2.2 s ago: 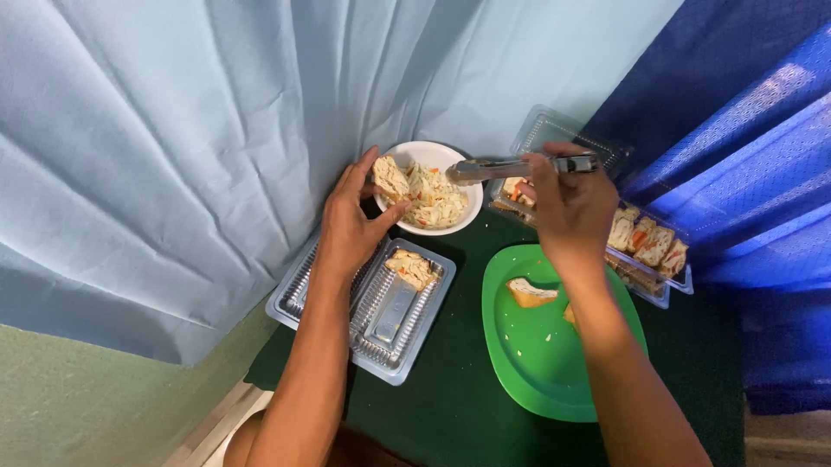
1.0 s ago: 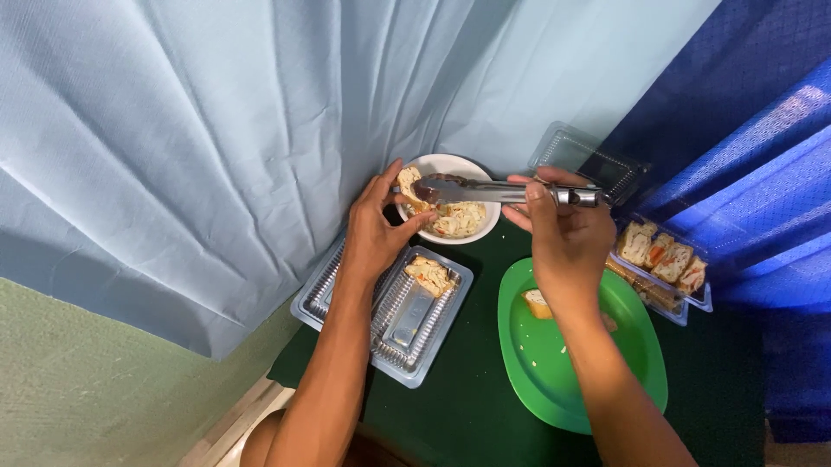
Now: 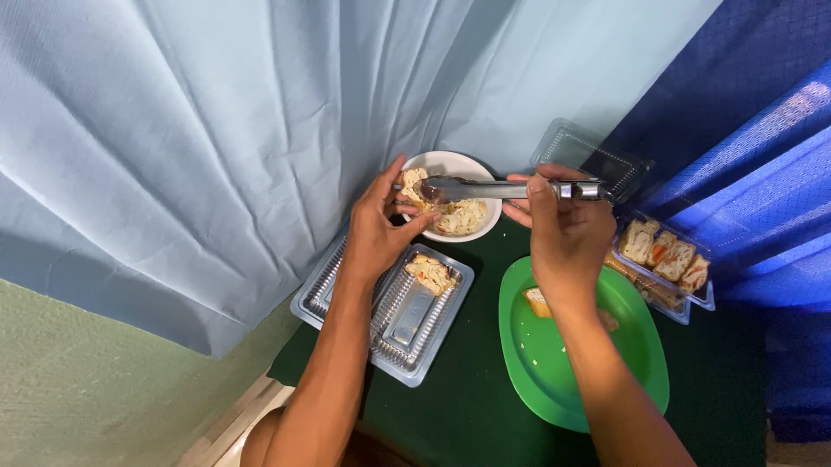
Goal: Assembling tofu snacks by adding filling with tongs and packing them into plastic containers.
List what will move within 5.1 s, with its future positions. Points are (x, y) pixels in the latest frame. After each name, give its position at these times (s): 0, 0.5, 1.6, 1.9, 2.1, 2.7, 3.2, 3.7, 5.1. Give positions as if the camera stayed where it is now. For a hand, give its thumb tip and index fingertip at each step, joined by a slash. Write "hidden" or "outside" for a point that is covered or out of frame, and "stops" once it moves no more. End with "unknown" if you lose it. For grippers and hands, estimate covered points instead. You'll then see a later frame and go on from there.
metal tongs: (509, 189) (508, 191) (526, 170) (494, 186) (500, 180) (530, 163) (526, 170) (514, 177) (500, 166)
left hand: (440, 219)/(405, 160) (437, 216)/(407, 163) (432, 208)/(399, 159) (433, 206)/(397, 159) (434, 204)/(398, 158) (431, 202)/(393, 153) (435, 210)/(397, 158) stops
right hand: (536, 177)/(537, 171) (536, 182)/(541, 172) (528, 151)/(543, 161) (514, 171)/(513, 181) (511, 167)/(520, 165) (544, 152)/(555, 147) (524, 166)/(540, 157) (520, 171)/(532, 163) (519, 149)/(525, 142)

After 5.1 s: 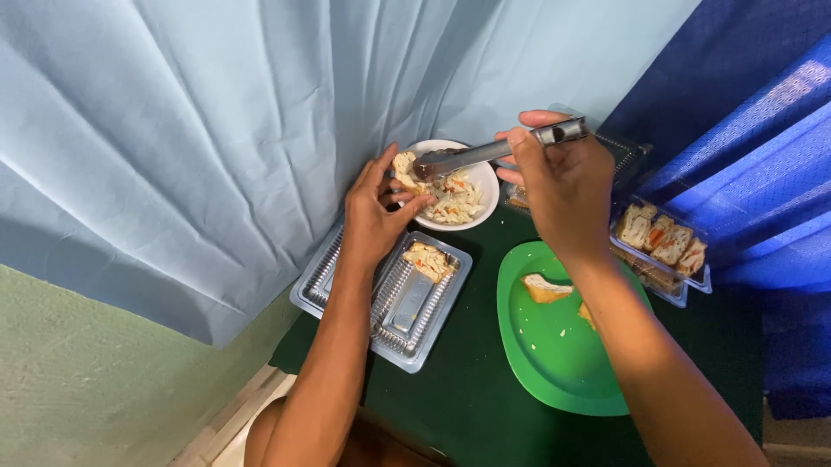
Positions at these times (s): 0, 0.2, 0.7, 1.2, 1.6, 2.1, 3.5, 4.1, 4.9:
metal tongs: (497, 148) (515, 140) (521, 159) (532, 150) (488, 178) (502, 161) (552, 146) (507, 158) (504, 163)
right hand: (516, 130)/(523, 123) (543, 118)/(549, 114) (534, 150)/(547, 141) (548, 132)/(555, 131) (506, 163)/(508, 172) (506, 159)/(524, 141) (591, 129)/(590, 120) (523, 147)/(530, 137) (522, 155)/(531, 138)

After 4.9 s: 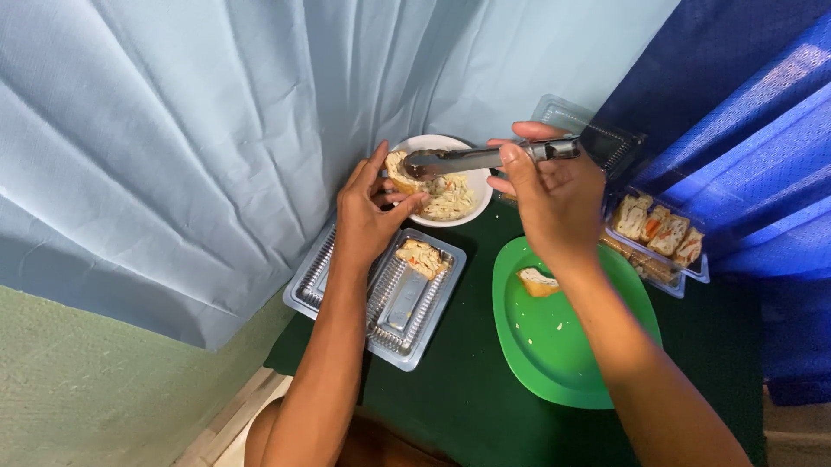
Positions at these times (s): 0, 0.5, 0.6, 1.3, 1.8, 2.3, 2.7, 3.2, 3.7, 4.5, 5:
metal tongs: (490, 157) (473, 163) (479, 159) (501, 166) (514, 161) (481, 174) (500, 168) (530, 151) (512, 152) (515, 148) (498, 152)
right hand: (507, 148)/(516, 132) (480, 160)/(492, 138) (494, 155)/(507, 133) (506, 161)/(524, 149) (526, 140)/(536, 154) (490, 165)/(499, 161) (499, 169)/(518, 147) (538, 146)/(549, 137) (525, 145)/(538, 136) (532, 138)/(539, 134) (526, 146)/(534, 136)

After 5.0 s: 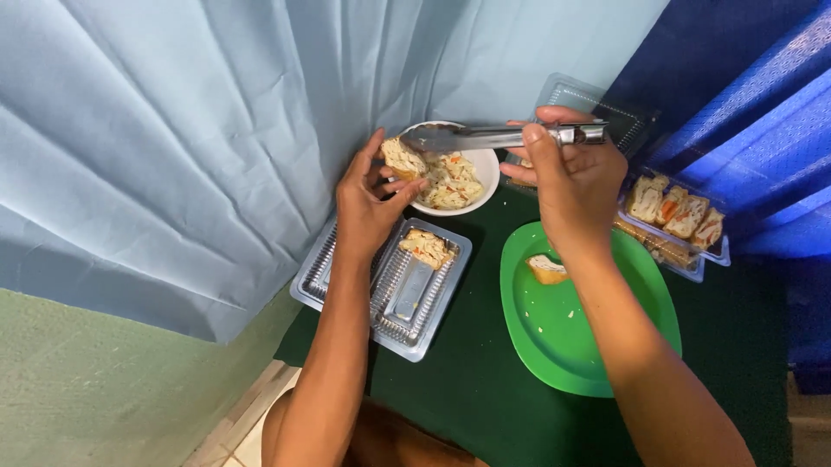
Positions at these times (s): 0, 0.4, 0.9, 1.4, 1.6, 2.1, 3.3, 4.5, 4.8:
metal tongs: (503, 136) (495, 144) (496, 139) (528, 128) (517, 137) (511, 145) (523, 149) (495, 157) (498, 143)
left hand: (429, 184)/(383, 133) (428, 186)/(385, 138) (415, 178)/(386, 136) (404, 178)/(384, 133) (408, 185)/(392, 140) (416, 187)/(402, 144) (408, 172)/(380, 135) stops
right hand: (532, 129)/(541, 118) (509, 137)/(521, 124) (514, 135)/(529, 115) (572, 113)/(571, 108) (571, 123)/(562, 127) (548, 128)/(544, 132) (533, 143)/(555, 132) (504, 147)/(512, 146) (507, 143)/(525, 136)

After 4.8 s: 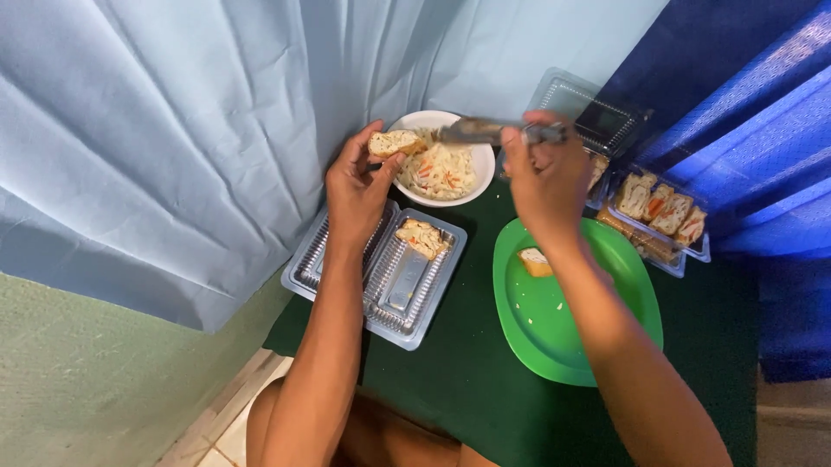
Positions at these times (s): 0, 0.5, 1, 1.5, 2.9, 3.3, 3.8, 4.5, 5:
metal tongs: (499, 132) (526, 128) (530, 167) (525, 173) (501, 170) (506, 179) (516, 173) (521, 174) (528, 180)
stuffed fried tofu piece: (396, 144) (392, 146) (393, 146) (398, 148) (403, 155) (403, 160) (407, 158) (412, 160) (406, 156)
left hand: (406, 160)/(380, 124) (404, 161)/(380, 126) (404, 161)/(379, 125) (404, 164)/(371, 122) (407, 173)/(389, 122) (408, 176)/(393, 125) (413, 176)/(392, 126) (412, 179)/(390, 126) (407, 170)/(401, 129)
right hand: (508, 133)/(525, 126) (544, 125)/(559, 118) (549, 166)/(560, 162) (545, 173)/(552, 173) (552, 176)/(543, 179) (543, 184)/(540, 184) (568, 182)/(568, 177) (565, 182)/(569, 175) (568, 183)/(576, 172)

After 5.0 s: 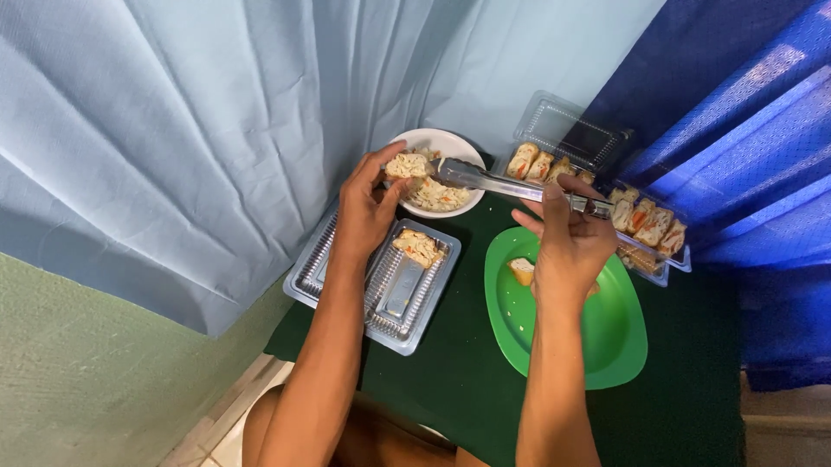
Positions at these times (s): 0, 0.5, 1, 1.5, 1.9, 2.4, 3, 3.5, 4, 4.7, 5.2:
metal tongs: (519, 189) (523, 185) (517, 189) (511, 184) (511, 189) (510, 193) (518, 188) (516, 184) (486, 192) (522, 185) (519, 186)
stuffed fried tofu piece: (406, 167) (413, 170) (419, 178) (423, 180) (423, 181) (420, 189) (415, 180) (398, 160) (395, 161) (409, 170) (417, 176)
left hand: (407, 180)/(402, 142) (411, 183)/(398, 137) (418, 190)/(400, 134) (424, 194)/(406, 140) (416, 194)/(411, 162) (417, 195)/(418, 164) (415, 194)/(409, 156) (402, 177)/(381, 146) (400, 174)/(380, 145) (410, 180)/(389, 138) (415, 190)/(405, 153)
right hand: (556, 192)/(563, 183) (571, 199)/(577, 189) (555, 195)/(561, 186) (563, 191)/(555, 196) (554, 191)/(542, 199) (545, 195)/(543, 192) (559, 195)/(563, 191) (537, 183)/(553, 180) (498, 191)/(514, 185) (571, 193)/(576, 183) (570, 196)/(574, 186)

